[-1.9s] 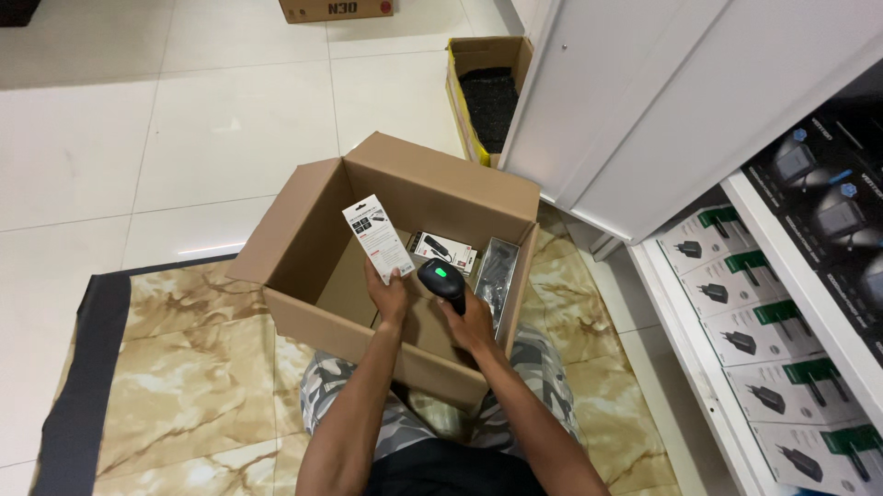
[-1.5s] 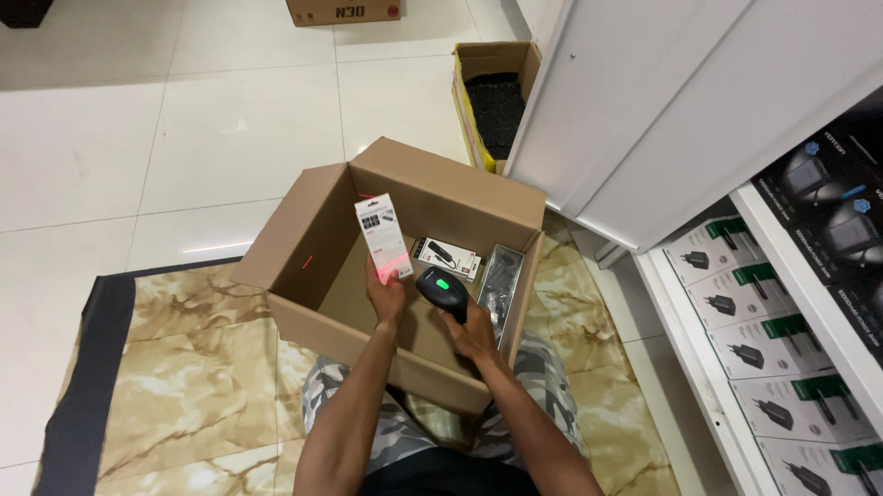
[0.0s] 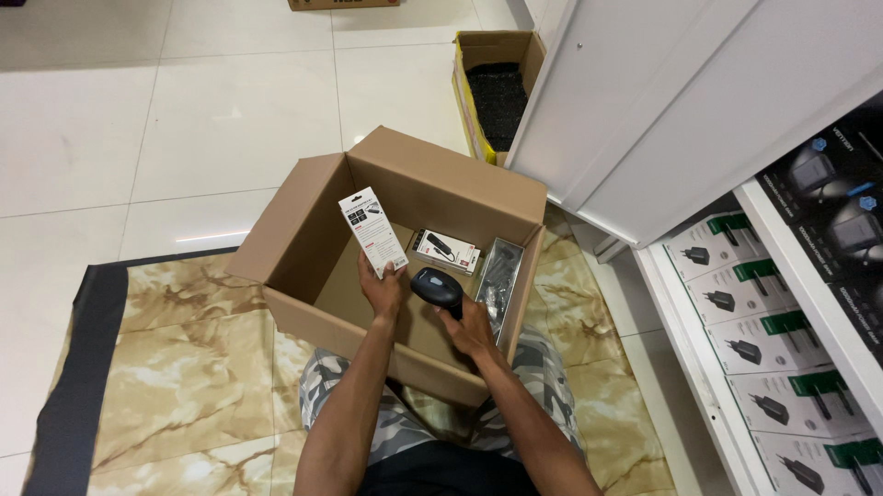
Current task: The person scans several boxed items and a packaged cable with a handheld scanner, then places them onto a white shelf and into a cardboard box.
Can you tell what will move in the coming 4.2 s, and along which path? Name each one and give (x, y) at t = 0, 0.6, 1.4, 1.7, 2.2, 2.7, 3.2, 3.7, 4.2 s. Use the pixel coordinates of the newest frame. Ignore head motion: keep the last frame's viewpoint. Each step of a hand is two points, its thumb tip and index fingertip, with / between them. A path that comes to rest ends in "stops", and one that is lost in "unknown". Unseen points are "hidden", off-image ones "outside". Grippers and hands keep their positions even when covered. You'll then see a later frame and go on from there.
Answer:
black handheld barcode scanner: (437, 289) (446, 286) (435, 292) (462, 318) stops
white USB hub box: (373, 231) (404, 266) (415, 280) (440, 261) (827, 275) outside hidden outside outside
left hand: (388, 262)/(358, 246) (408, 278)/(393, 273) (419, 299)/(407, 293) (431, 264)/(420, 267) (776, 321)/(805, 281) outside unknown
right hand: (433, 304)/(447, 310) (441, 299)/(448, 297) (430, 296)/(444, 296) (461, 257)/(467, 256) (827, 260)/(788, 275) outside unknown

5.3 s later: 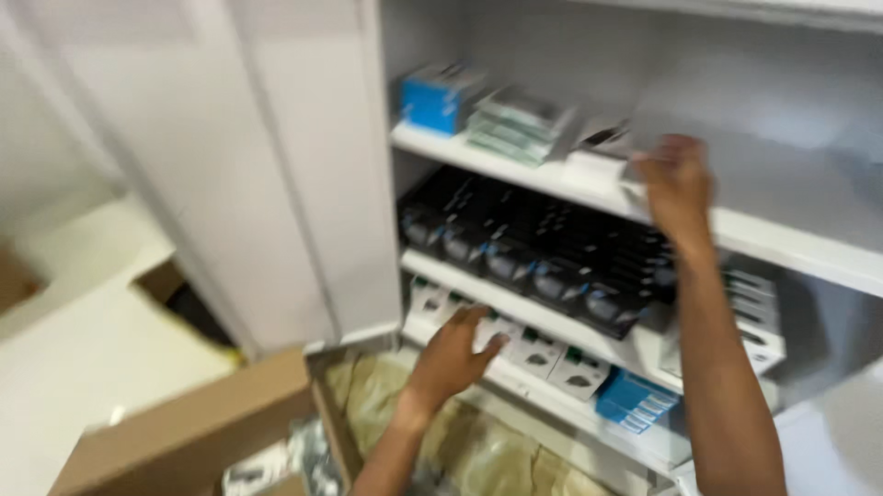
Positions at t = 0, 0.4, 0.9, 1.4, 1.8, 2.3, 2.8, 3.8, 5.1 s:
black handheld barcode scanner: outside outside outside outside (219, 462) (229, 441) (228, 437) (245, 485) outside
white USB hub box: (258, 473) (258, 473) (258, 473) (258, 473) (258, 473) (241, 464) (253, 489) outside outside
left hand: (504, 338)/(489, 310) (323, 489)/(318, 484) outside outside outside (242, 479)/(246, 450) (271, 487)/outside outside outside
right hand: (641, 157)/(667, 143) (369, 405)/(365, 374) outside outside (247, 485)/(252, 467) (250, 471)/(260, 452) (252, 461)/(258, 444) outside outside

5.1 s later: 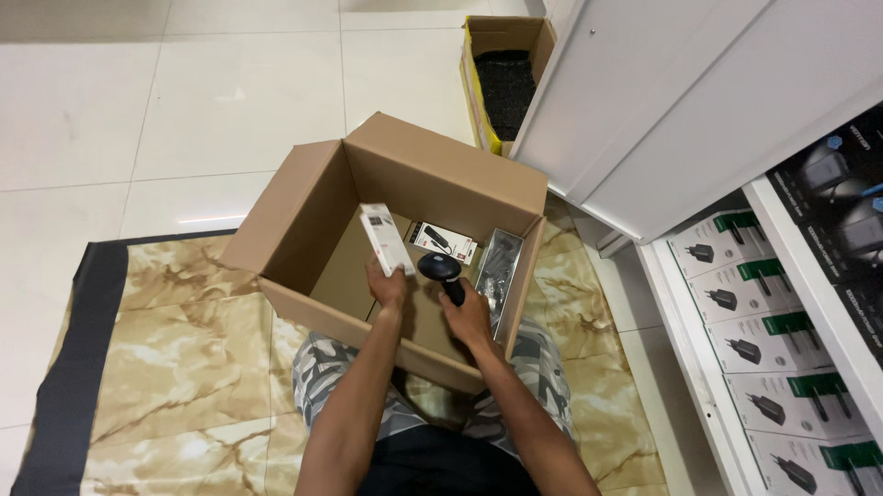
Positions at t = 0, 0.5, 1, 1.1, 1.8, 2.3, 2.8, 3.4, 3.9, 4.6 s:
black handheld barcode scanner: (441, 271) (428, 275) (421, 272) (420, 269) (457, 285) stops
white USB hub box: (386, 240) (390, 257) (396, 265) (397, 261) (568, 208) outside outside outside outside outside
left hand: (400, 263)/(373, 251) (398, 277)/(376, 272) (406, 290)/(391, 284) (406, 285)/(391, 279) (556, 235)/(559, 217) outside outside outside outside outside
right hand: (439, 294)/(444, 293) (423, 285)/(434, 275) (419, 288)/(428, 282) (422, 284)/(433, 273) (581, 207)/(591, 208) outside outside outside outside outside

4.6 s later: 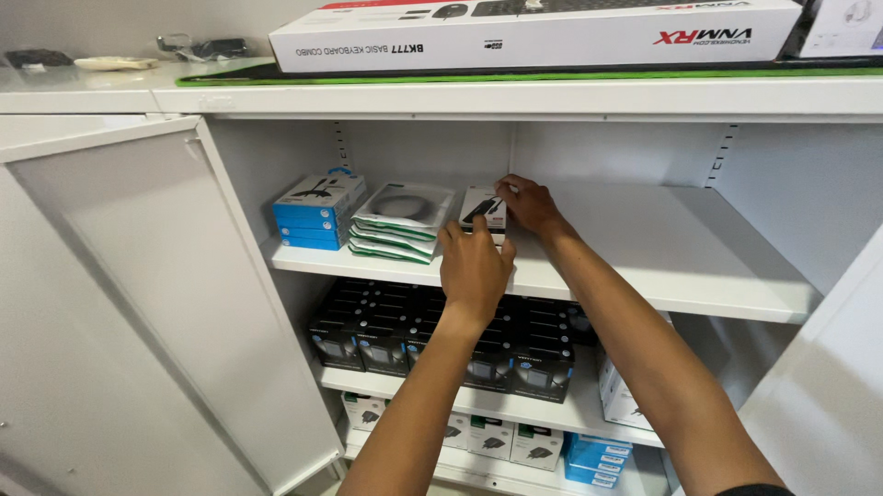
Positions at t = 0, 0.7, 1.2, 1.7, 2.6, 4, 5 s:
left hand: (508, 249)/(478, 226) (400, 417)/(372, 394) outside outside outside outside outside
right hand: (493, 183)/(493, 187) (525, 185)/(526, 187) outside outside outside outside outside

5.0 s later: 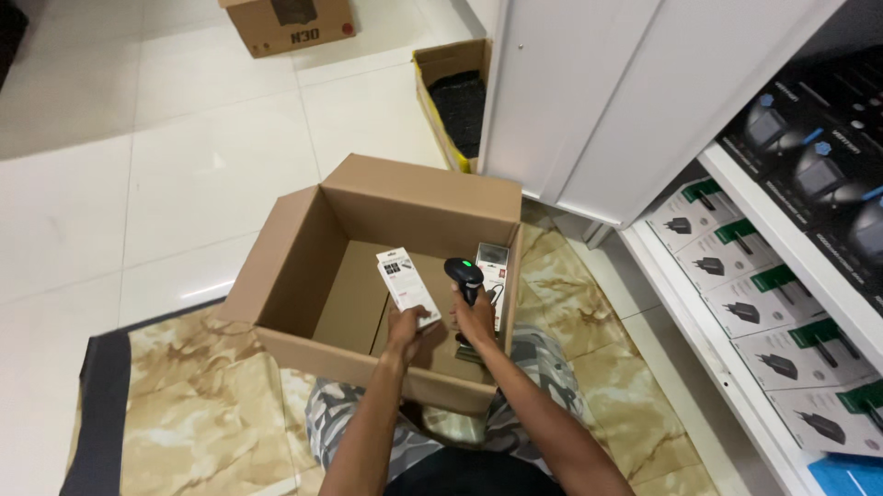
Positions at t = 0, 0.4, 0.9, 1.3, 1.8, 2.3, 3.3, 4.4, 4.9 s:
black handheld barcode scanner: (465, 276) (446, 281) (409, 289) (410, 289) (406, 291) (442, 263) (506, 253) hidden hidden
white USB hub box: (408, 287) (383, 264) (349, 251) (348, 253) (343, 252) (393, 253) (449, 255) hidden hidden
left hand: (433, 307)/(417, 300) (408, 292)/(388, 281) (372, 280)/(350, 272) (369, 281)/(348, 273) (366, 281)/(345, 274) (400, 286)/(387, 273) (451, 293)/(443, 277) outside unknown
right hand: (454, 283)/(458, 289) (437, 290)/(445, 296) (412, 299)/(423, 304) (414, 308)/(421, 301) (413, 309)/(420, 308) (439, 291)/(458, 268) (480, 287)/(489, 263) unknown

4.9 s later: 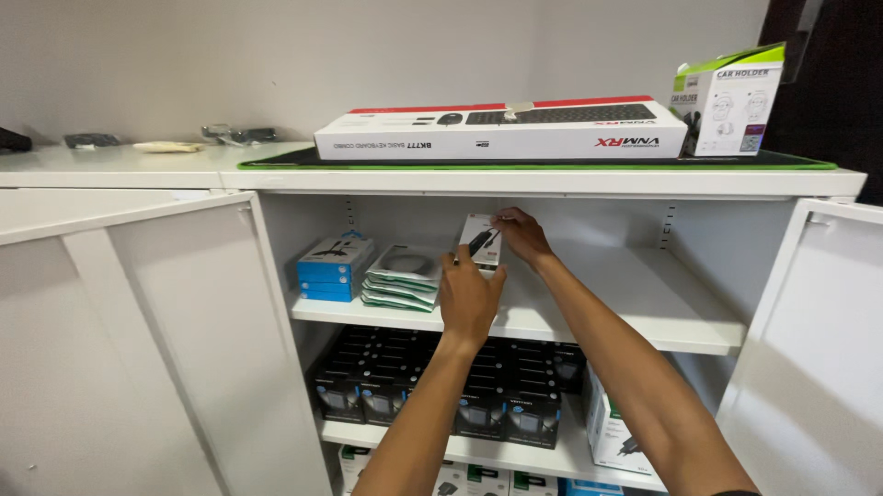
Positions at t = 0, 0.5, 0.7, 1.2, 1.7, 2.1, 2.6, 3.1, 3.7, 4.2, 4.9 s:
white USB hub box: (480, 242) (481, 256) (484, 255) (483, 253) (483, 253) (484, 251) (476, 268) hidden hidden hidden hidden
left hand: (500, 273)/(465, 252) (499, 280)/(474, 269) (501, 282)/(475, 270) (502, 286)/(476, 266) (502, 282)/(476, 267) (517, 292)/(470, 257) outside outside outside outside outside
right hand: (488, 222)/(496, 213) (486, 242)/(488, 238) (485, 239)/(488, 236) (483, 232)/(484, 235) (488, 232)/(490, 237) (491, 229)/(489, 233) (504, 277)/(515, 267) outside outside outside outside

